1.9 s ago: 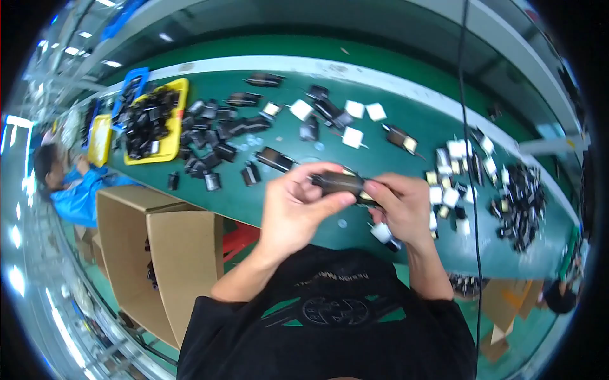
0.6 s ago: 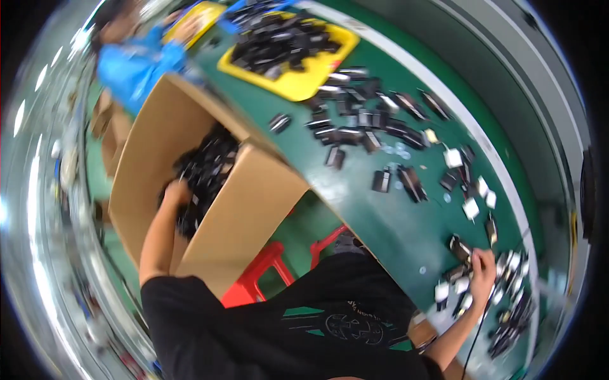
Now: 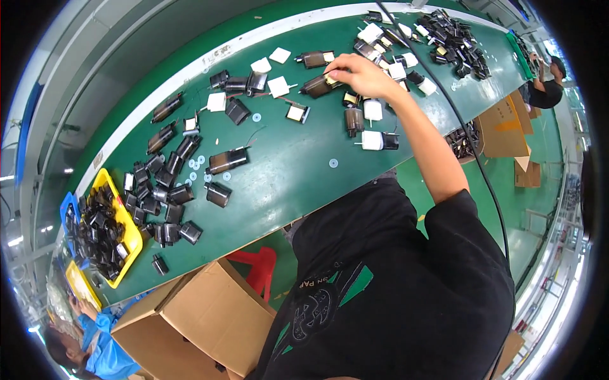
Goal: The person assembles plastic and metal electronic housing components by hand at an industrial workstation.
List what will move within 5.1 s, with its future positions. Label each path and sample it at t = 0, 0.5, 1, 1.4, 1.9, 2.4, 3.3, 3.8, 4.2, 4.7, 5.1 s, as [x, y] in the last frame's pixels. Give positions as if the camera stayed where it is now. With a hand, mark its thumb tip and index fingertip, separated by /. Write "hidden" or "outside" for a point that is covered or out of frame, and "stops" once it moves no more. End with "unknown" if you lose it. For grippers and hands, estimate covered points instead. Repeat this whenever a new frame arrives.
dark translucent plastic shell: hidden hidden outside [223, 186] [261, 121] [298, 94] [377, 96] [383, 108] [381, 117] [373, 111] [318, 121]
white core with battery: [375, 141] [365, 136] [364, 147] [296, 163] [305, 95] [338, 89] [369, 71] [373, 77] [373, 82] [371, 83] [346, 108]
left hand: [189, 265]/[183, 260] [192, 292]/[189, 289] outside [213, 214]/[184, 176] [274, 136]/[236, 113] [312, 114]/[263, 85] [364, 113]/[362, 64] [370, 114]/[365, 72] [371, 120]/[365, 80] [368, 115]/[358, 79] [329, 128]/[297, 100]
right hand: [332, 75]/[328, 70] [380, 153]/[370, 124] [378, 139]/[351, 143] [307, 179]/[280, 146] [310, 112]/[298, 86] [326, 118]/[319, 87] [364, 113]/[349, 85] [366, 117]/[350, 92] [361, 121]/[346, 91] [368, 133]/[343, 86] [348, 120]/[343, 122]

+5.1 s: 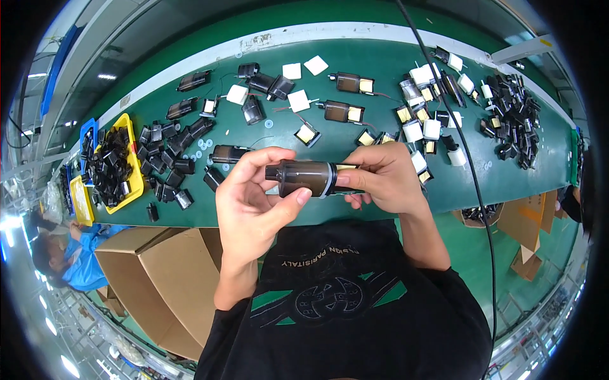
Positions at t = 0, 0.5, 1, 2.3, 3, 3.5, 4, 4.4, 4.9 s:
assembled dark housing with yellow cell: [343, 112] [343, 112] [343, 112] [343, 112] [343, 112] [343, 112] [343, 112] [343, 112] [347, 97]
assembled dark housing with yellow cell: [353, 84] [353, 84] [353, 84] [353, 84] [353, 84] [353, 84] [353, 84] [353, 84] [357, 71]
dark translucent plastic shell: [303, 178] [290, 188] [244, 226] hidden [308, 117] [327, 12] [344, 5] stops
white core with battery: [333, 179] [314, 188] [252, 237] hidden [327, 124] [341, 16] [356, 11] stops
dark translucent plastic shell: hidden hidden hidden hidden [142, 269] [187, 221] [247, 221] [233, 187] [236, 190]
left hand: [305, 193]/[287, 154] [301, 201]/[292, 164] [282, 213]/[270, 177] [195, 298]/[195, 297] [155, 266]/[123, 257] [197, 234]/[177, 211] [236, 221]/[239, 202] [226, 194]/[223, 168] [235, 197]/[225, 175]
right hand: [335, 185]/[333, 181] [320, 180]/[321, 182] [304, 182]/[297, 175] [308, 127]/[314, 110] [363, 100]/[356, 87] [365, 16]/[356, 8] [364, 30]/[362, 22] [350, 127]/[349, 101] [359, 109]/[352, 88]

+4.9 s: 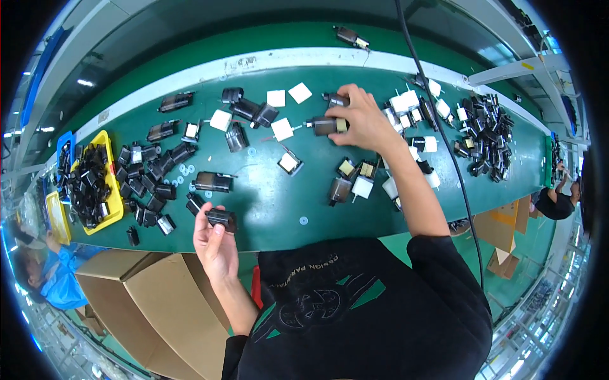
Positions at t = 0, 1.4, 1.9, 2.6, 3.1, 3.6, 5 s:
assembled dark housing with yellow cell: [328, 125] [320, 41] stops
assembled dark housing with yellow cell: [340, 100] [344, 46] stops
dark translucent plastic shell: [221, 219] [208, 219] [215, 194] [235, 188] [258, 194] [279, 198] [312, 233]
white core with battery: [363, 185] [363, 185] [362, 189] [279, 203] [292, 200] [304, 207] [305, 214]
left hand: [220, 227]/[209, 204] [198, 227]/[201, 210] [199, 201]/[211, 181] [210, 206]/[219, 181] [249, 214]/[230, 185] [277, 235]/[239, 197] [293, 263]/[278, 248]
right hand: [338, 135]/[332, 114] [367, 133]/[352, 132] [379, 188]/[360, 179] [281, 217]/[275, 188] [285, 219]/[283, 195] [282, 245]/[269, 181] [296, 234]/[284, 213]

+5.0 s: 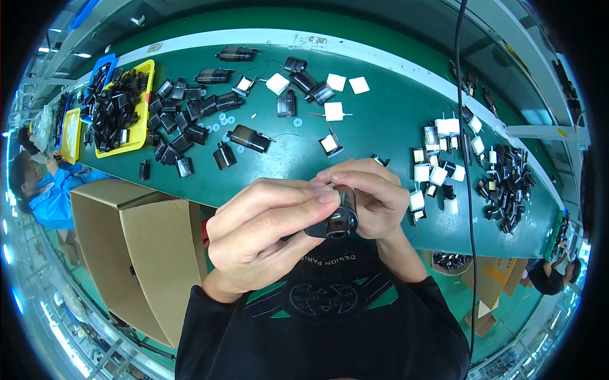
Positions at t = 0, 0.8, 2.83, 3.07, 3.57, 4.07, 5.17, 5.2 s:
dark translucent plastic shell: [335, 215] [303, 179] [389, 29] stops
white core with battery: [343, 189] [334, 184] [399, 42] stops
dark translucent plastic shell: hidden hidden [138, 206] [95, 247] [97, 207] [184, 154] [212, 154] [212, 154]
white core with battery: hidden hidden hidden hidden [472, 124] [267, 156] [253, 151] [253, 151]
left hand: [327, 226]/[330, 198] [316, 196]/[306, 154] [122, 205]/[116, 197] [102, 243]/[87, 235] [110, 209]/[82, 205] [175, 166]/[171, 138] [221, 167]/[197, 135] [222, 167]/[198, 134]
right hand: [332, 203]/[331, 176] [334, 178]/[331, 179] [467, 140]/[470, 140] [461, 127]/[466, 131] [465, 127]/[476, 122] [276, 163]/[263, 139] [249, 165]/[245, 138] [249, 167]/[245, 139]

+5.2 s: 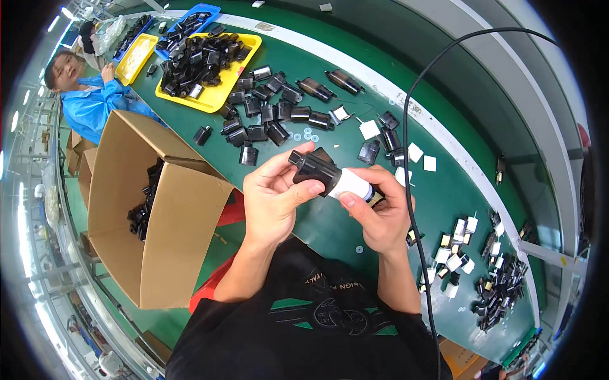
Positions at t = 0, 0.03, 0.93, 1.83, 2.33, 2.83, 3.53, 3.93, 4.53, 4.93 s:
dark translucent plastic shell: [315, 171] [315, 171] [228, 213] [387, 247] [380, 263] [378, 257] [375, 207] [372, 224] [365, 209] [367, 213]
white core with battery: [351, 187] [351, 187] [300, 213] [405, 230] [399, 239] [397, 237] [398, 223] [392, 238] [384, 223] [384, 226]
left hand: [319, 187]/[307, 146] [320, 188]/[309, 145] [317, 191]/[309, 151] [391, 253]/[410, 226] [391, 270]/[414, 247] [393, 265]/[411, 243] [382, 223]/[385, 176] [372, 233]/[376, 204] [372, 219]/[371, 189] [373, 219]/[371, 194]
right hand: [343, 197]/[348, 173] [342, 199]/[348, 174] [331, 194]/[340, 186] [386, 233]/[402, 216] [376, 248]/[399, 219] [374, 243]/[398, 216] [389, 239]/[393, 217] [389, 236]/[386, 236] [382, 223]/[380, 231] [378, 225]/[382, 234]

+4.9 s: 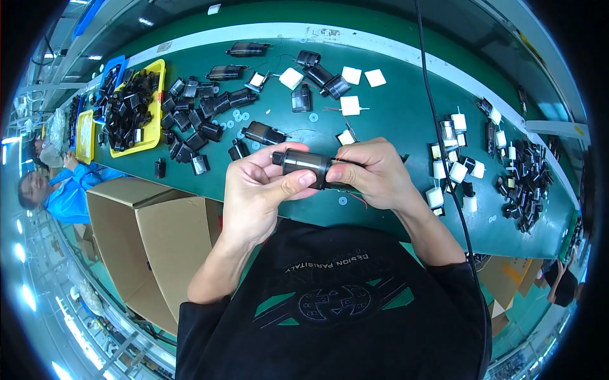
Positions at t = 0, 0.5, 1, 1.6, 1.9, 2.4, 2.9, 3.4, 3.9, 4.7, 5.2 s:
dark translucent plastic shell: [304, 167] [276, 166] [431, 23] [432, 50] [432, 60] stops
white core with battery: [332, 172] [305, 165] [432, 37] [437, 61] [439, 70] stops
dark translucent plastic shell: hidden hidden hidden hidden hidden hidden hidden [135, 260] [166, 205] [296, 118] [308, 103]
white core with battery: [493, 114] [493, 114] [493, 114] [489, 111] hidden hidden hidden [354, 232] hidden hidden [386, 283]
left hand: [310, 172]/[302, 145] [286, 175]/[274, 144] [124, 250]/[123, 242] [134, 233]/[131, 225] [142, 248]/[138, 241] [153, 270]/[151, 268] [182, 249]/[174, 248] [143, 265]/[131, 262] [183, 207]/[146, 206] [296, 134]/[293, 108] [298, 109]/[298, 86]
right hand: [323, 174]/[340, 180] [302, 166]/[295, 158] [421, 30]/[421, 28] [488, 106]/[494, 109] [486, 99]/[491, 93] [502, 97]/[512, 97] [431, 265]/[423, 263] [356, 230]/[351, 222] [412, 234]/[409, 230] [381, 231]/[379, 224] [383, 288]/[382, 273]

